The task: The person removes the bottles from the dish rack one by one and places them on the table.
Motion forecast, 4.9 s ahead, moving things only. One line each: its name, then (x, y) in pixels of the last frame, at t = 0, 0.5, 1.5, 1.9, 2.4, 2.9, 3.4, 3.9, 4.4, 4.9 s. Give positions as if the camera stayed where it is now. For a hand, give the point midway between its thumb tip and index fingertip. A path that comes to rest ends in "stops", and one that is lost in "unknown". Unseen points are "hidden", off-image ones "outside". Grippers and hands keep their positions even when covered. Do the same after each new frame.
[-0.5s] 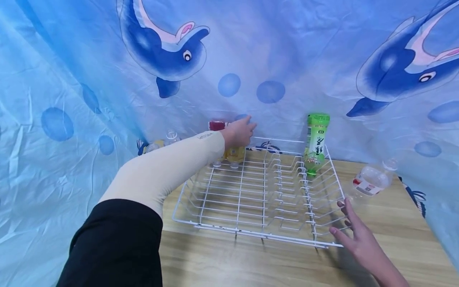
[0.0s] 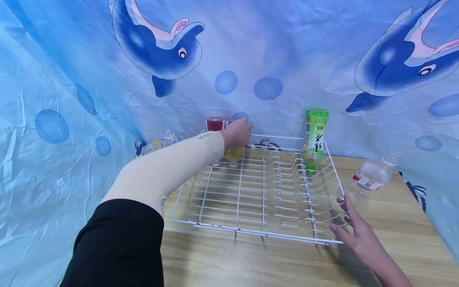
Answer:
large tea bottle with red and gold label: (235, 147) (235, 147) (239, 144) (241, 139) (244, 138) (253, 142) (261, 137) (261, 131) (261, 128) (262, 133)
left hand: (235, 140) (234, 141) (237, 138) (236, 132) (238, 132) (245, 140) (254, 145) (255, 134) (253, 128) (254, 132)

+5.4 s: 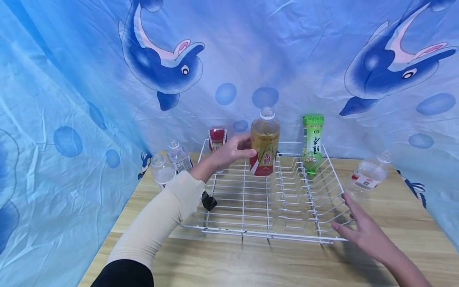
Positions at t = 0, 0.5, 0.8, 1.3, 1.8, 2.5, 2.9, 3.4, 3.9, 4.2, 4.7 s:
large tea bottle with red and gold label: (264, 144) (264, 147) (268, 151) (272, 156) (274, 160) (280, 157) (288, 155) (306, 152) (338, 155) (361, 161) (392, 172)
left hand: (257, 145) (258, 147) (262, 151) (266, 158) (268, 161) (238, 181) (215, 194) (208, 199) (203, 196) (201, 195) (195, 195)
right hand: (337, 206) (312, 175) (288, 157) (272, 150) (271, 155) (277, 151) (285, 149) (304, 149) (337, 152) (362, 159) (392, 170)

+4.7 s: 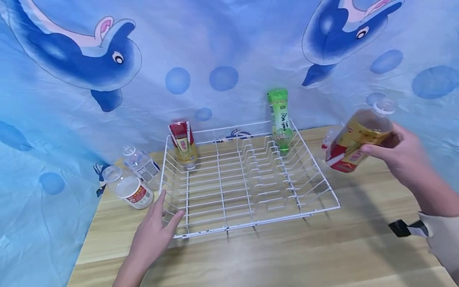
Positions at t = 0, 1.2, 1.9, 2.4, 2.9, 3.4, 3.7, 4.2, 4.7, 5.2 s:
large tea bottle with red and gold label: (359, 138) (347, 161) (341, 167) (336, 166) (333, 166) (332, 165) (331, 164) (330, 166) (303, 169) (303, 169)
right hand: (358, 136) (365, 159) (359, 164) (355, 161) (352, 162) (352, 161) (353, 161) (350, 161) (378, 143) (344, 148)

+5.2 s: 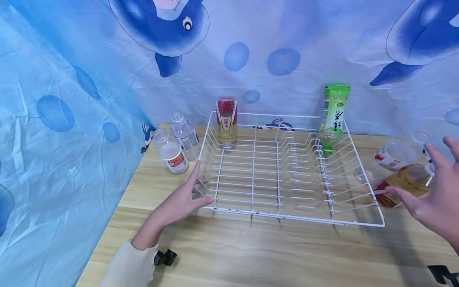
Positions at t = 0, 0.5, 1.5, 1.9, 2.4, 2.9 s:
left hand: (201, 179) (202, 182) (202, 183) (201, 184) (201, 186) (201, 188)
right hand: (415, 165) (375, 163) (315, 140) (288, 131) (256, 123) (229, 126)

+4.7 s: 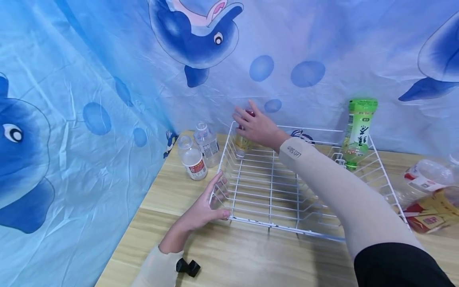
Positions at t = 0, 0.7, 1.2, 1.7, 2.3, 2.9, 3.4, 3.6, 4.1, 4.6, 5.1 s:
small tea bottle with red and gold label: (244, 134) (253, 132) (262, 128) (269, 127) (277, 124) (277, 118) (284, 117) (288, 117) (292, 116) (297, 123) (294, 123)
left hand: (222, 192) (221, 192) (220, 193) (220, 194) (221, 192) (239, 173) (264, 126) (271, 123) (293, 122) (295, 126) (291, 123)
right hand: (241, 130) (251, 126) (261, 124) (269, 123) (279, 124) (280, 127) (284, 125) (287, 125) (292, 126) (311, 143) (367, 182)

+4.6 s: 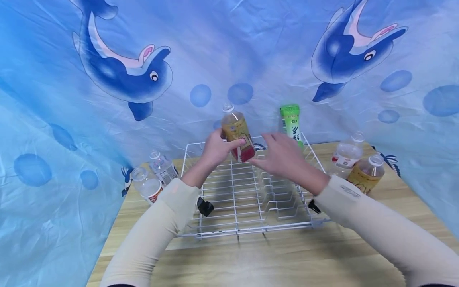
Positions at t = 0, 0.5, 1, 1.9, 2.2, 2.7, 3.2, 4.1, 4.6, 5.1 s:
small tea bottle with red and gold label: (237, 134) (235, 134) (236, 135) (199, 139) (171, 145) (140, 177) (128, 202) (136, 206) stops
left hand: (236, 137) (232, 135) (233, 136) (196, 142) (169, 149) (136, 180) (125, 205) (130, 209) stops
right hand: (252, 148) (302, 171) (321, 187) (322, 189) (322, 191) stops

